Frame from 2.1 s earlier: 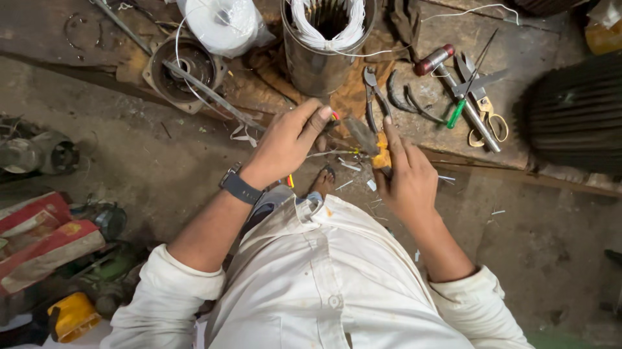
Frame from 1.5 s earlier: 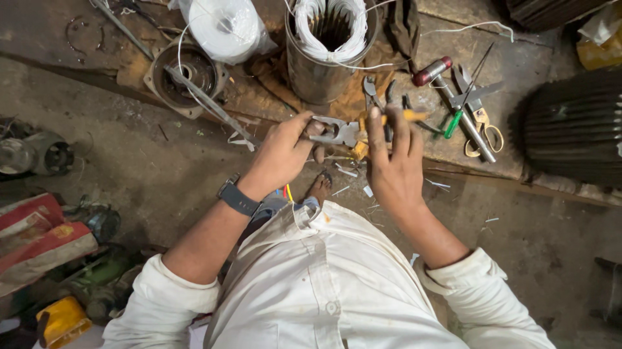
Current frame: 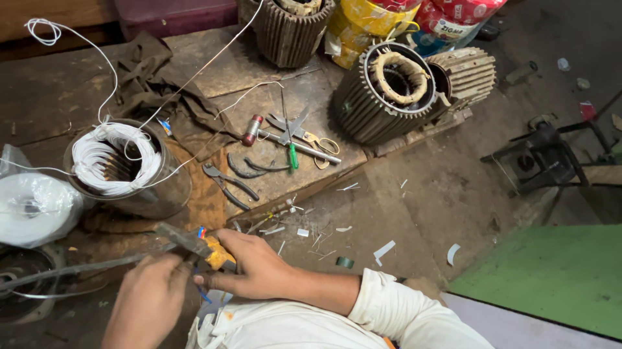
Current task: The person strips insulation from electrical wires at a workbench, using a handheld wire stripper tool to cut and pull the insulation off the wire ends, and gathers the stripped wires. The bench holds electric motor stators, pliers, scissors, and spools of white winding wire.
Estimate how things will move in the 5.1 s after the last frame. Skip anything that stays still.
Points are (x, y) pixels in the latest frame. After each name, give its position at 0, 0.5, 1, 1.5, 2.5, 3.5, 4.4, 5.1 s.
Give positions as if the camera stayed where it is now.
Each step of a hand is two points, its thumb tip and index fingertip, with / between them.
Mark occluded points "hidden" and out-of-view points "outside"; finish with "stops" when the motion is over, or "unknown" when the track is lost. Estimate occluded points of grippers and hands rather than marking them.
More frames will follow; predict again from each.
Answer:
yellow-handled combination pliers: (216, 253) (234, 229) (269, 241) (285, 256) (274, 240) (260, 212) (269, 194) (275, 207)
grey cable with red, yellow and blue wires: (87, 266) (76, 278) (71, 301) (72, 304) (79, 291) (94, 287) (110, 280) (106, 281)
left hand: (184, 267)/(182, 265) (198, 258)/(193, 249) (175, 305)/(180, 303) (202, 295)/(205, 273) (215, 218)/(216, 217) (241, 211)/(219, 205) (244, 203)/(221, 230) (234, 228)/(231, 217)
right hand: (199, 284)/(205, 248) (214, 265)/(215, 253) (234, 262)/(238, 243) (250, 271)/(259, 257) (266, 257)/(264, 221) (254, 232)/(247, 194) (266, 227)/(254, 194) (262, 226)/(258, 195)

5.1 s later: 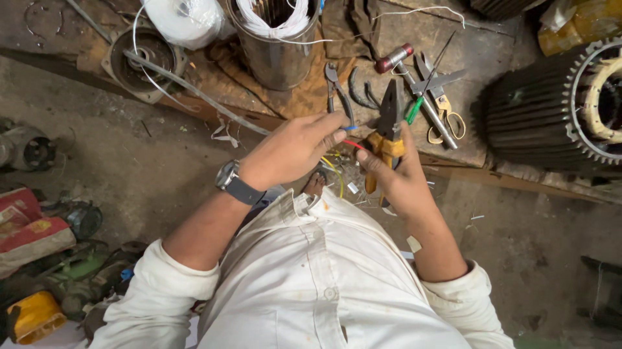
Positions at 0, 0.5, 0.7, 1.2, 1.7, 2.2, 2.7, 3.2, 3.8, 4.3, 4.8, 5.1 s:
yellow-handled combination pliers: (386, 145) (392, 136) (377, 153) (379, 154) (370, 148) (382, 153) (366, 160) (369, 157) (361, 144) (358, 141) (350, 132) (356, 136)
grey cable with red, yellow and blue wires: (219, 108) (205, 100) (203, 102) (206, 113) (203, 115) (208, 115) (214, 106) (212, 103) (215, 101) (217, 102) (212, 102) (208, 102)
left hand: (343, 137)/(344, 126) (301, 131)/(310, 115) (330, 121)/(326, 121) (334, 117)/(327, 126) (336, 123)/(328, 132) (332, 127)/(323, 113) (331, 113)/(327, 107) (332, 106)/(324, 103) (339, 122)/(330, 111) (345, 128)/(335, 111) (329, 129)/(327, 118) (334, 127)/(326, 123)
right hand: (362, 155)/(377, 123) (371, 144)/(379, 128) (359, 164)/(368, 138) (365, 160)/(375, 119) (353, 152)/(365, 118) (370, 167)/(382, 134) (353, 178)/(356, 144) (353, 170)/(362, 152) (347, 153)/(354, 133) (342, 148)/(355, 131) (331, 150)/(337, 127) (337, 151)/(343, 126)

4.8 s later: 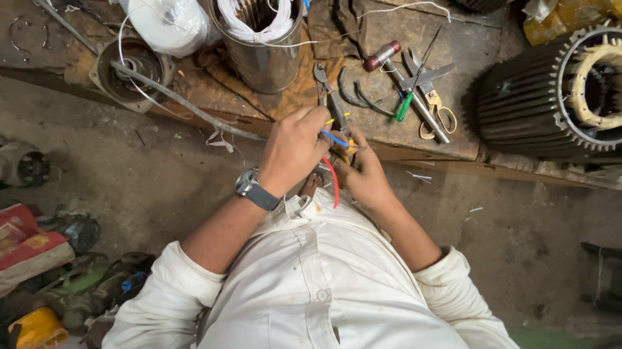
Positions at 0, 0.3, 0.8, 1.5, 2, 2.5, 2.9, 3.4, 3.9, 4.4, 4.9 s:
yellow-handled combination pliers: (345, 138) (352, 141) (357, 148) (367, 163) (370, 175) (348, 185) (346, 178) (350, 176) (343, 190) (336, 177) (324, 171)
grey cable with red, yellow and blue wires: (204, 115) (200, 116) (194, 111) (180, 100) (168, 104) (177, 109) (177, 110) (179, 109) (179, 103) (192, 104) (207, 112)
left hand: (324, 136)/(321, 126) (328, 134)/(320, 131) (348, 134)/(327, 130) (323, 99)/(333, 116) (314, 113)/(313, 126) (323, 121)/(316, 131) (327, 132)/(317, 140) (320, 144)/(316, 129) (313, 125)/(309, 109) (319, 136)/(317, 120) (318, 142)/(315, 123)
right hand: (327, 156)/(332, 132) (333, 157)/(337, 131) (337, 158)/(362, 130) (334, 172)/(362, 146) (345, 171)/(369, 151) (333, 191)/(355, 166) (332, 174)/(356, 154) (332, 168)/(354, 153) (326, 190)/(352, 167) (316, 177)/(341, 160) (310, 176)/(334, 147)

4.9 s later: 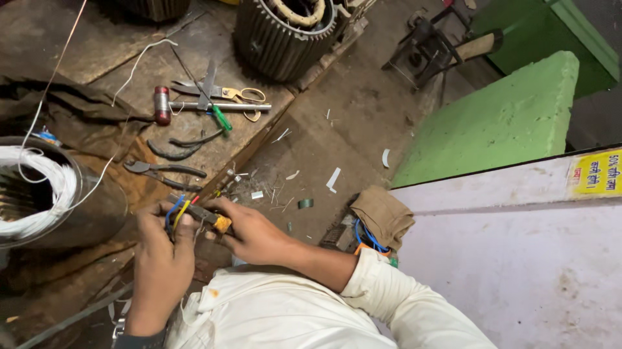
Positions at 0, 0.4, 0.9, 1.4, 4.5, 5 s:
yellow-handled combination pliers: (220, 223) (216, 222) (211, 198) (196, 149) (176, 119) (176, 119)
grey cable with red, yellow and blue wires: (83, 313) (64, 325) (43, 336) (20, 340) outside outside
left hand: (191, 215)/(171, 208) (199, 222)/(161, 216) (188, 201)/(147, 204) (138, 214)/(149, 204) (110, 243)/(108, 225) (95, 285)/(94, 258)
right hand: (217, 237)/(205, 203) (218, 237)/(203, 208) (196, 218)/(197, 193) (201, 160)/(179, 123) (154, 43)/(131, 18) (102, 198)/(66, 205)

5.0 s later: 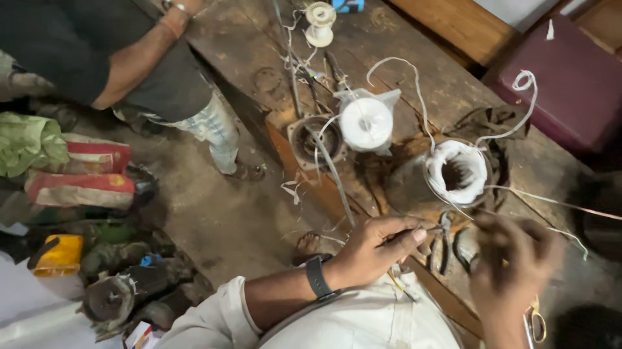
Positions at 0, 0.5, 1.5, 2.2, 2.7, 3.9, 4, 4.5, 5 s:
grey cable with red, yellow and blue wires: (337, 181) (318, 168) (341, 175) (341, 170) (342, 174) (349, 182) (347, 186) (346, 178) (345, 177)
small reddish-brown piece of sandpaper: hidden hidden hidden (399, 281) (462, 253) hidden hidden hidden hidden
left hand: (420, 237)/(431, 232) (378, 222)/(389, 222) (379, 242)/(397, 240) (379, 235)/(388, 235) (383, 231)/(398, 235) (389, 233)/(412, 238) stops
right hand: (481, 238)/(485, 224) (421, 241)/(418, 220) (429, 254)/(432, 242) (390, 264)/(404, 238) (428, 254)/(465, 237) (424, 257)/(436, 241) (424, 258)/(428, 245) (423, 259)/(426, 236) (417, 259)/(425, 240)

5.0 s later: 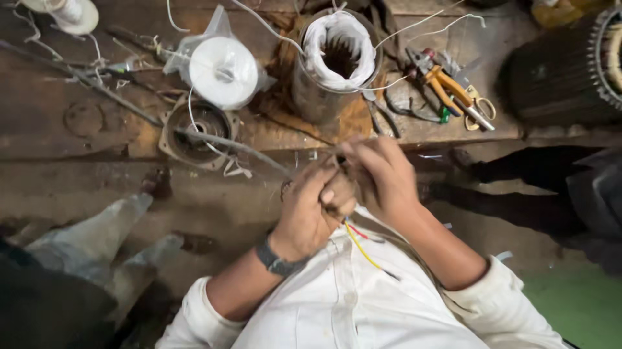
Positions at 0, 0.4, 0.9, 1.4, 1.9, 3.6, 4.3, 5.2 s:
grey cable with red, yellow and blue wires: (248, 149) (253, 151) (258, 149) (257, 145) (263, 147) (312, 148) (304, 155) (295, 150)
left hand: (327, 162)/(350, 141) (328, 166)/(363, 152) (343, 164)/(352, 161) (325, 173)/(333, 152) (321, 171)/(330, 153) (383, 158)/(387, 144) (421, 164)/(414, 151) (376, 156)/(379, 135)
right hand: (369, 154)/(362, 136) (390, 127)/(394, 110) (410, 170)/(396, 138) (377, 164)/(377, 133) (378, 153)/(377, 128) (425, 107)/(422, 87) (419, 157)/(413, 149) (402, 129)/(398, 106)

